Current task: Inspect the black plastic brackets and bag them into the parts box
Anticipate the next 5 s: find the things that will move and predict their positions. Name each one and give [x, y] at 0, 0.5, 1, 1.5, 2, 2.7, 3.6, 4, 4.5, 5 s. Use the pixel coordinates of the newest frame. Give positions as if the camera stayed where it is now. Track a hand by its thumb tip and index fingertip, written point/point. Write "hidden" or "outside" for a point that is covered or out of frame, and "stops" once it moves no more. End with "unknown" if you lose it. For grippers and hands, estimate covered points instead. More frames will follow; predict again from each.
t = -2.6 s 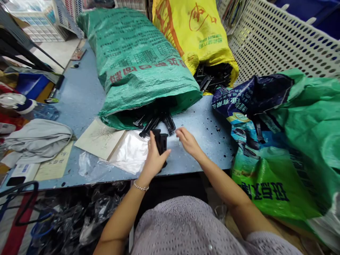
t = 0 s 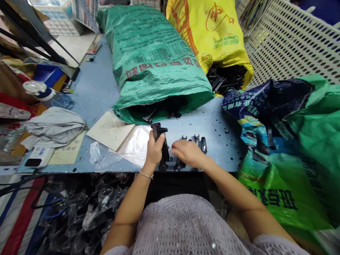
bunch of black plastic brackets: hidden hidden hidden hidden [161, 138] [160, 138] [164, 152] [169, 140] [143, 140] [144, 159]
clear plastic bag: hidden hidden hidden hidden hidden hidden hidden [146, 141] [136, 154] [136, 146]
left hand: [165, 134]/[164, 133] [175, 142]/[170, 147] unknown
right hand: [169, 147]/[172, 152] [168, 112]/[174, 108] [181, 131]/[179, 136] [172, 155]/[176, 159] [171, 132]/[163, 128] [164, 134]/[168, 134] [197, 155]/[193, 143] [171, 155]/[169, 144] [150, 146]/[147, 148] [151, 161]/[145, 163]

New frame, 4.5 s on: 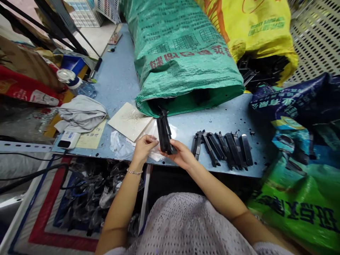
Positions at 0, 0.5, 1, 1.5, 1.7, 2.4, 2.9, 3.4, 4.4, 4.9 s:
bunch of black plastic brackets: [164, 133] [164, 152] [136, 173] hidden hidden hidden hidden hidden hidden hidden
bunch of black plastic brackets: [197, 145] [197, 145] [197, 145] [193, 142] [188, 138] [169, 132] [165, 154] [161, 145] hidden hidden
bunch of black plastic brackets: [213, 148] [213, 148] [213, 148] [213, 148] [213, 148] [213, 148] [213, 148] [213, 148] [205, 146] [174, 134]
clear plastic bag: [155, 147] [155, 139] [135, 170] hidden hidden hidden hidden hidden hidden hidden
clear plastic bag: hidden hidden hidden [158, 140] [158, 140] [159, 142] [139, 136] [159, 142] hidden hidden
left hand: [157, 140]/[151, 141] [148, 144]/[150, 128] [134, 194]/[141, 184] [110, 177]/[108, 184] [154, 151]/[156, 152] [151, 138]/[156, 128] [149, 153]/[153, 138] [158, 168]/[170, 156] [149, 167]/[151, 171] [166, 141]/[162, 142]
right hand: [171, 140]/[167, 142] [172, 156]/[165, 157] [161, 185]/[153, 167] [196, 153]/[200, 158] [191, 148]/[189, 149] [174, 144]/[173, 145] [172, 156]/[171, 161] [171, 152]/[171, 154] [212, 152]/[212, 145] [177, 144]/[175, 143]

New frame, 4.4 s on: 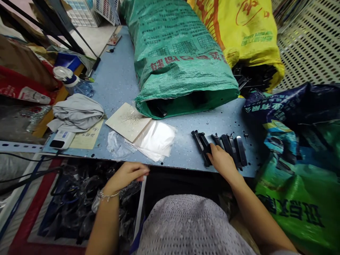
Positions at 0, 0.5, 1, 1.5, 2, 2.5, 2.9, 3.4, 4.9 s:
bunch of black plastic brackets: [202, 147] [174, 134] [177, 152] [162, 153] [162, 158] hidden hidden hidden hidden
bunch of black plastic brackets: [225, 147] [225, 147] [225, 147] [225, 147] [225, 147] [212, 142] [197, 148] [182, 149] [162, 147]
clear plastic bag: [158, 140] [157, 138] [161, 140] [159, 148] [159, 152] hidden hidden hidden hidden
clear plastic bag: hidden hidden hidden hidden hidden [159, 138] [159, 138] [161, 140] [146, 140]
left hand: [148, 168]/[149, 172] [165, 142]/[161, 142] [155, 140]/[160, 130] [156, 164]/[160, 157] [168, 186]/[176, 172] [116, 173]/[115, 172] [167, 148]/[167, 148] [156, 140]/[161, 140] [145, 159]/[146, 147]
right hand: [209, 153]/[209, 145] [176, 144]/[174, 143] [179, 160]/[175, 157] [166, 160]/[165, 146] [165, 168]/[158, 157] [213, 145]/[213, 135] [197, 149]/[199, 139] [193, 165]/[189, 148] [174, 158]/[167, 159]

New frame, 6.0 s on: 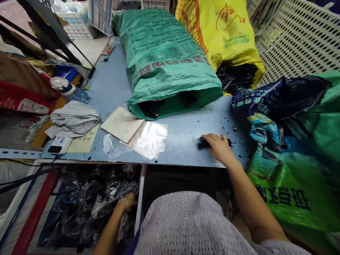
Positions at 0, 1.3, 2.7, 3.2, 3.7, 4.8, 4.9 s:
bunch of black plastic brackets: [208, 143] [163, 147] hidden hidden hidden hidden hidden
bunch of black plastic brackets: hidden hidden hidden hidden [177, 118] [182, 136] [194, 138]
left hand: [145, 198]/[143, 199] [145, 139]/[150, 130] unknown
right hand: [213, 144]/[203, 135] [177, 152]/[174, 149] [150, 178]/[147, 178] [189, 105]/[189, 100] [186, 126]/[185, 122] [193, 118]/[193, 122] [196, 110]/[196, 113]

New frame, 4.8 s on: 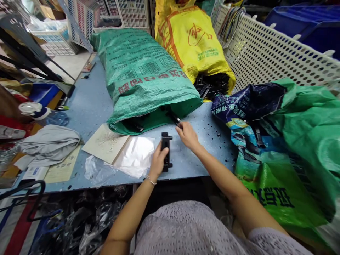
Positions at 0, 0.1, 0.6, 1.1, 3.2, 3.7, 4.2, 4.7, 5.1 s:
bunch of black plastic brackets: [166, 151] [178, 151] [176, 161] stops
bunch of black plastic brackets: [174, 118] [176, 117] [169, 149] [157, 147] hidden [156, 154] stops
left hand: [173, 150]/[171, 143] [179, 151]/[175, 143] [170, 142]/[171, 140] [162, 143]/[159, 138] [175, 173]/[187, 167] [164, 147]/[153, 139] [157, 145]/[152, 135] [140, 141]/[140, 134] [162, 150]/[158, 151]
right hand: [176, 130]/[177, 134] [179, 122]/[179, 123] [169, 135]/[172, 135] [165, 148]/[169, 158] [148, 148]/[153, 152] [135, 116]/[136, 115] [158, 140]/[163, 138] [157, 161]/[164, 167] [158, 108]/[159, 108]

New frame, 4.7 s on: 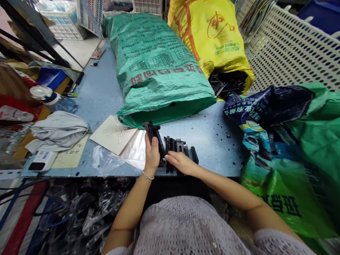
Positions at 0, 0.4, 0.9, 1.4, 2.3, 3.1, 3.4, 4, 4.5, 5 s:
bunch of black plastic brackets: hidden hidden [163, 135] [155, 145] [184, 152] [177, 166] [183, 144] [150, 138] [150, 150] hidden
left hand: [151, 137]/[150, 128] [170, 147]/[165, 147] [164, 131]/[167, 130] [159, 139]/[159, 138] [182, 163]/[175, 131] [180, 170]/[184, 161] [152, 143]/[154, 141] [141, 150]/[144, 150] [143, 161]/[148, 146] [109, 215]/[115, 199]
right hand: [166, 158]/[173, 164] [168, 103]/[169, 103] [175, 150]/[170, 136] [163, 143]/[167, 151] [174, 160]/[173, 173] [181, 173]/[171, 155] [191, 147]/[188, 136] [152, 148]/[152, 146] [154, 159]/[157, 144] [166, 161]/[167, 156]

